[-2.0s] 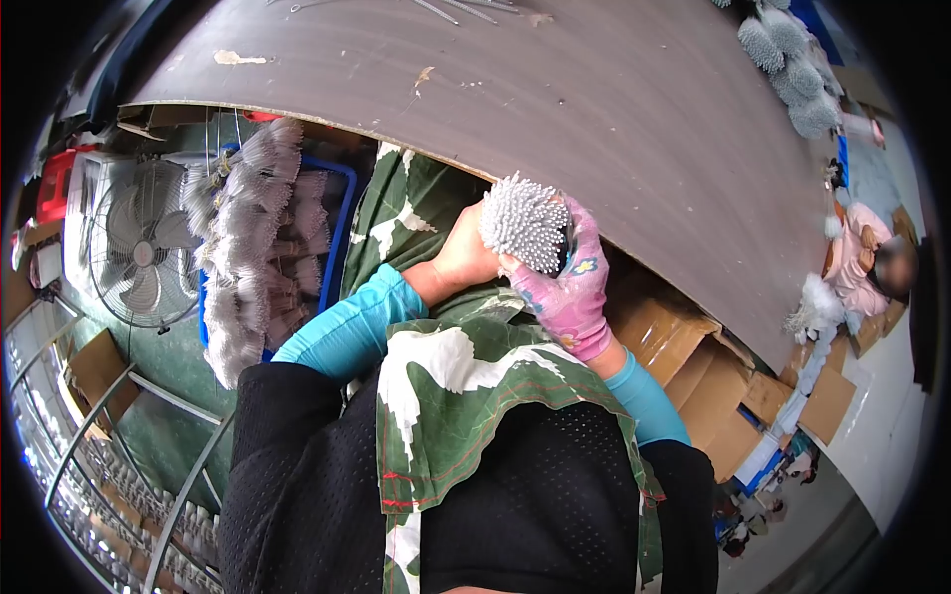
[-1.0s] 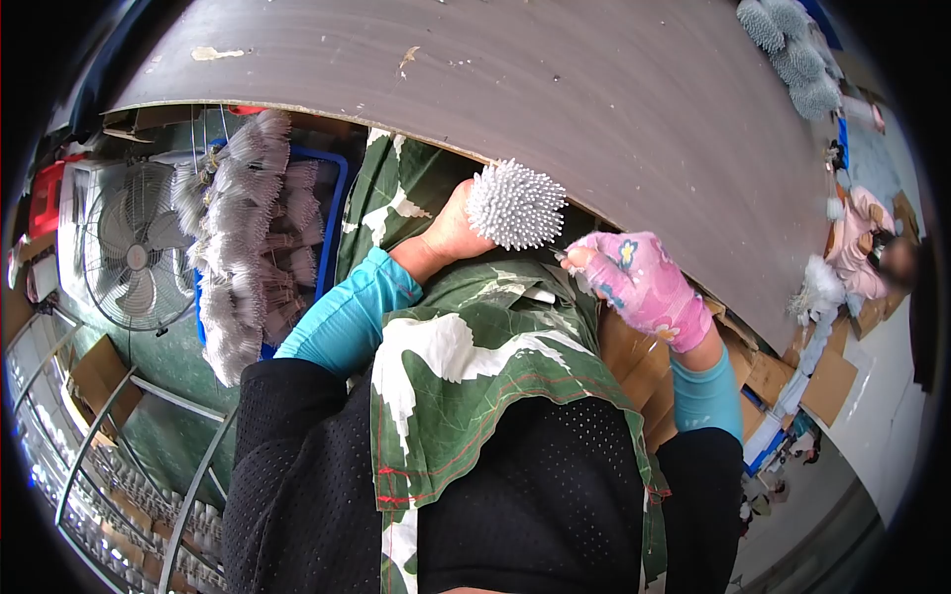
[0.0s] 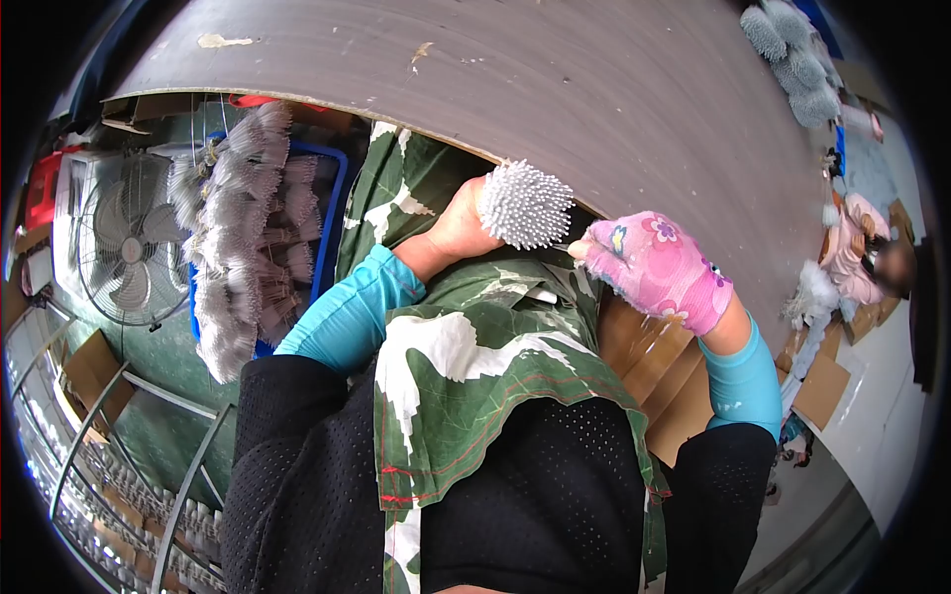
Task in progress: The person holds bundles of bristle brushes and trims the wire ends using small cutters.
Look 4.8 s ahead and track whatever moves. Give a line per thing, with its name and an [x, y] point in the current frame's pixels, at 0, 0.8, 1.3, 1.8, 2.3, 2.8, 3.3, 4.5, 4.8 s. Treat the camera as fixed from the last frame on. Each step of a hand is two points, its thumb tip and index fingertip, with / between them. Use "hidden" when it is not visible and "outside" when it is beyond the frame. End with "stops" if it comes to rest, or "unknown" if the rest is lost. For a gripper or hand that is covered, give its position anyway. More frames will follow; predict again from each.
bundle of grey-white bristle brushes: [526, 205] [531, 205] [532, 204] [530, 204] [532, 204] [532, 205] [528, 201] [546, 190] [538, 189]
small blue-handled snips: hidden hidden [575, 254] [572, 256] [569, 258] [566, 260] [555, 254] [617, 244] [620, 243]
left hand: [526, 220]/[535, 200] [530, 222]/[535, 183] [533, 222]/[537, 183] [531, 221]/[539, 182] [532, 224]/[537, 181] [531, 223]/[536, 180] [531, 224]/[540, 197] [563, 246]/[556, 182] [554, 245]/[565, 201]
right hand: [579, 249]/[604, 258] [559, 254]/[591, 255] [578, 241]/[608, 249] [567, 250]/[600, 251] [560, 251]/[595, 249] [576, 263]/[596, 260] [564, 261]/[573, 264] [577, 242]/[596, 225] [591, 236]/[607, 220]

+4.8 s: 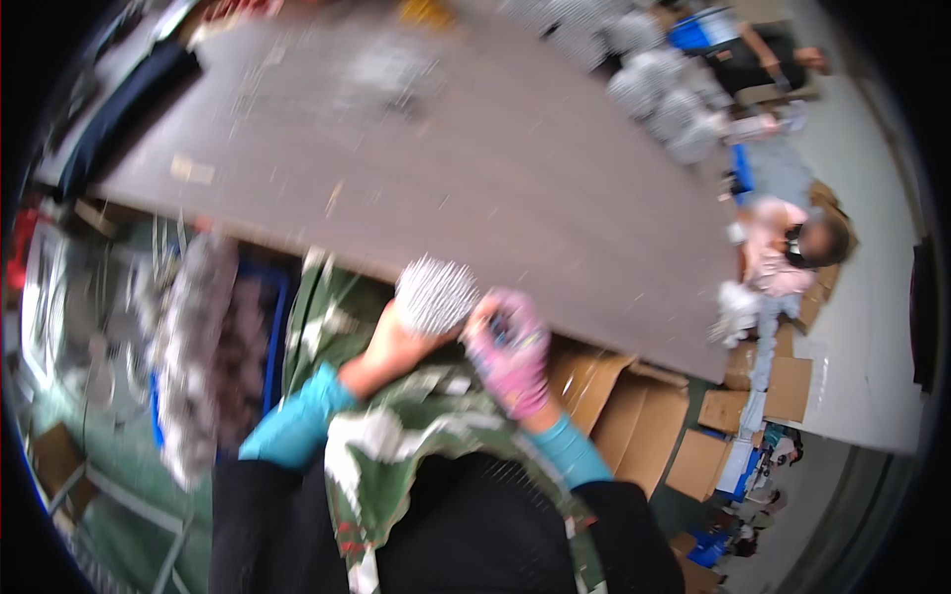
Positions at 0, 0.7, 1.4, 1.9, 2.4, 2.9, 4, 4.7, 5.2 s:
bundle of grey-white bristle brushes: [437, 294] [429, 296] [413, 288] [426, 296] [429, 298] [405, 284] [429, 298] stops
small blue-handled snips: [499, 322] [542, 309] [681, 319] [654, 304] [643, 298] [652, 314] hidden [562, 280] [535, 256]
left hand: [457, 338]/[460, 300] [455, 331]/[453, 304] [438, 329]/[427, 281] [457, 333]/[449, 293] [457, 333]/[449, 300] [435, 324]/[429, 292] [515, 376]/[526, 347] [454, 331]/[450, 297] [454, 331]/[451, 293]
right hand: [475, 322]/[485, 306] [532, 307]/[522, 289] [681, 307]/[665, 301] [634, 294]/[634, 280] [616, 287]/[618, 274] [638, 302]/[632, 290] [621, 345]/[606, 344] [533, 276]/[531, 266] [507, 260]/[503, 253]

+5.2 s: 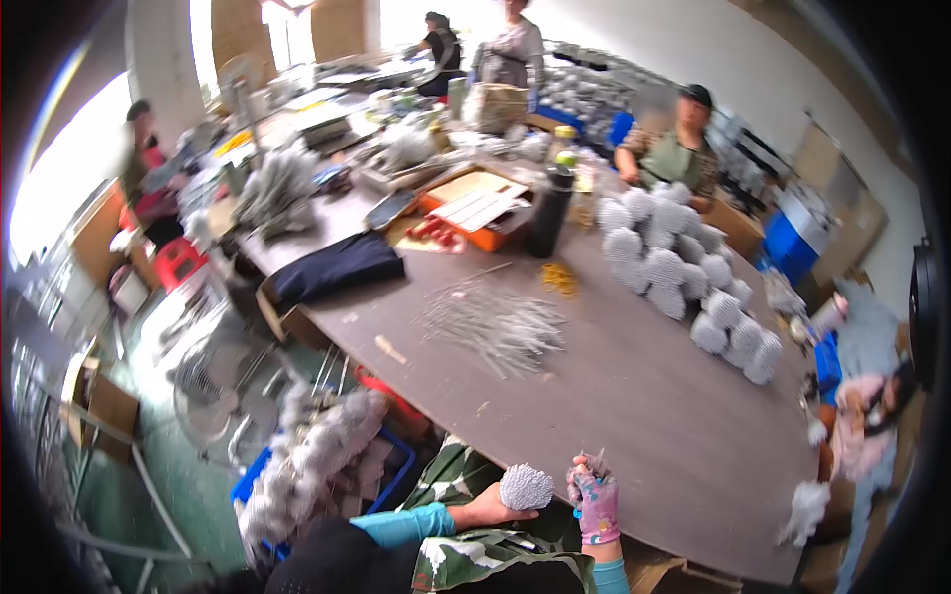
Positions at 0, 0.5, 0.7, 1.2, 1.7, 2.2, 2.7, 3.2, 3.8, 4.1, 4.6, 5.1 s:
small blue-handled snips: [599, 466] [589, 440] [596, 439] [592, 441] [588, 442] [590, 444] [596, 452] [598, 453] [600, 451] [602, 452] [581, 489] [577, 500]
right hand: [580, 466]/[579, 462] [576, 441]/[572, 433] [580, 442]/[574, 437] [576, 445]/[571, 440] [575, 447]/[568, 441] [573, 449]/[568, 443] [582, 453]/[575, 447] [583, 452]/[579, 444] [583, 453]/[580, 444] [584, 453]/[581, 444] [567, 486]/[561, 482] [566, 500]/[557, 500]

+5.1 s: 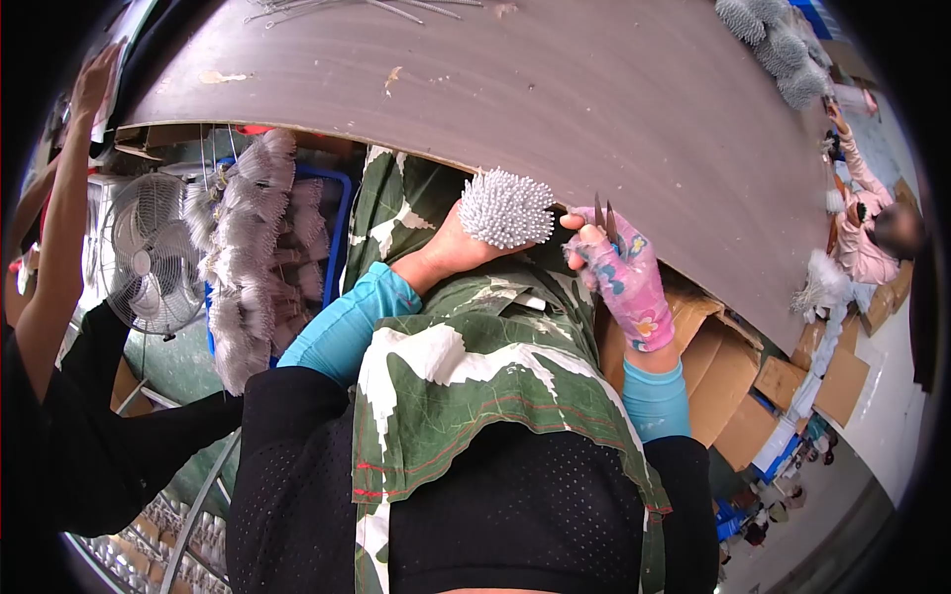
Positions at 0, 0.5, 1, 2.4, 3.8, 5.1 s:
small blue-handled snips: [606, 224] [557, 239] hidden [570, 223] [543, 200] [565, 186]
left hand: [531, 245]/[537, 203] [529, 242]/[536, 201] [529, 235]/[533, 201] [534, 248]/[529, 192] [522, 228]/[531, 206] [513, 227]/[522, 207]
right hand: [588, 226]/[570, 221] [570, 248]/[581, 236] [567, 245]/[590, 241] [506, 248]/[541, 190] [541, 192]/[574, 203] [562, 171]/[565, 205]

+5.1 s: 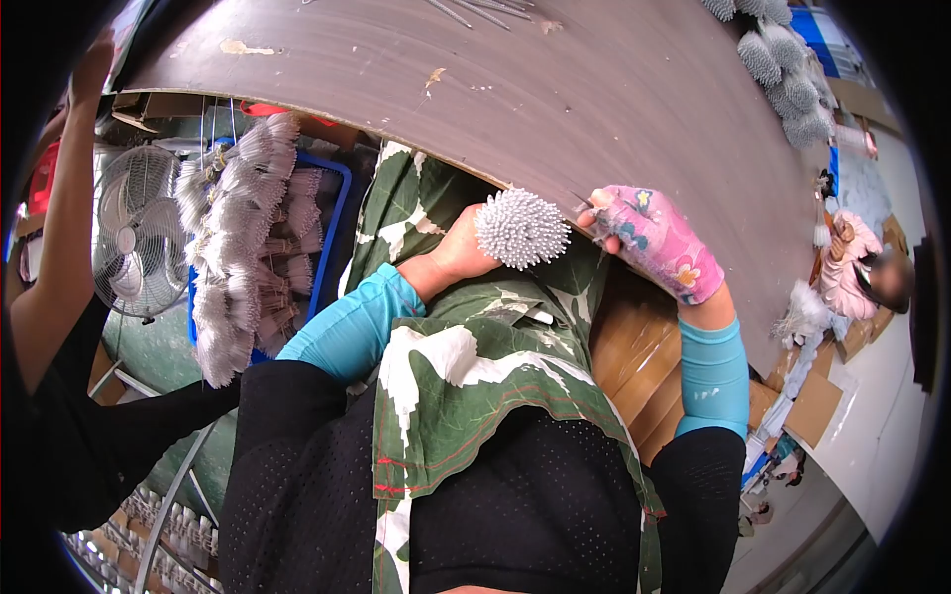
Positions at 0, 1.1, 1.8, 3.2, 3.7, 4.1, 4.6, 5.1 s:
bundle of grey-white bristle brushes: [522, 229] [524, 228] [533, 232] [571, 280] [727, 201] [715, 173] [545, 210] [523, 210]
small blue-handled snips: [593, 212] [552, 183] [560, 195] [678, 189] [772, 179] [860, 179] [627, 229] [594, 237]
left hand: [524, 241]/[535, 222] [536, 254]/[550, 208] [538, 263]/[553, 219] [567, 303]/[590, 260] [715, 249]/[735, 170] [705, 251]/[718, 181] [564, 281]/[576, 216] [531, 254]/[541, 211]
right hand: [594, 198]/[588, 230] [553, 203]/[548, 187] [558, 208]/[553, 187] [660, 160]/[637, 153] [845, 140]/[816, 94] [848, 145]/[836, 117] [573, 242]/[585, 179] [548, 243]/[576, 190]

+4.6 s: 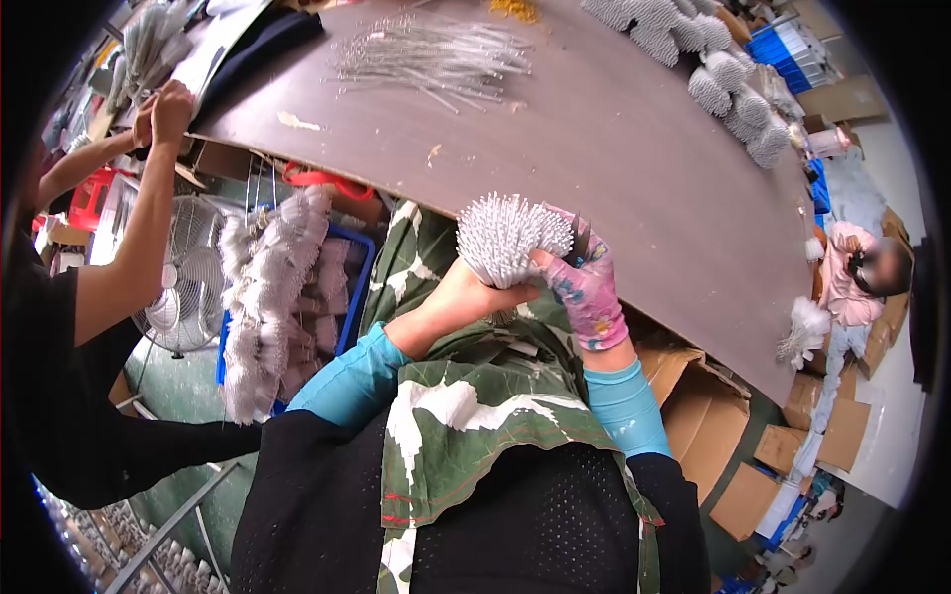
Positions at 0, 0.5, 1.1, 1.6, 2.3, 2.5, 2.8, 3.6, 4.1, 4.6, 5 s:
bundle of grey-white bristle brushes: [511, 238] [506, 253] [516, 264] [515, 261] [518, 262] [519, 262] [523, 254] [502, 236] [507, 250] [500, 243] [508, 240]
small blue-handled snips: [575, 242] [562, 265] [565, 273] [566, 271] [610, 255] [597, 254] [625, 238] [770, 154] [719, 124] [891, 299] [661, 230]
left hand: [534, 295]/[539, 243] [518, 292]/[524, 256] [526, 287]/[539, 261] [527, 296]/[538, 261] [525, 296]/[530, 262] [525, 299]/[534, 270] [531, 301]/[531, 268] [552, 260]/[537, 244] [543, 294]/[525, 279] [526, 284]/[518, 255] [530, 287]/[523, 256]
right hand: [530, 254]/[540, 212] [524, 273]/[545, 230] [525, 283]/[550, 238] [532, 279]/[552, 236] [574, 256]/[581, 227] [576, 247]/[567, 231] [584, 165]/[567, 143] [782, 150]/[690, 82] [692, 120]/[650, 75] [879, 327]/[904, 304] [648, 213]/[624, 191]

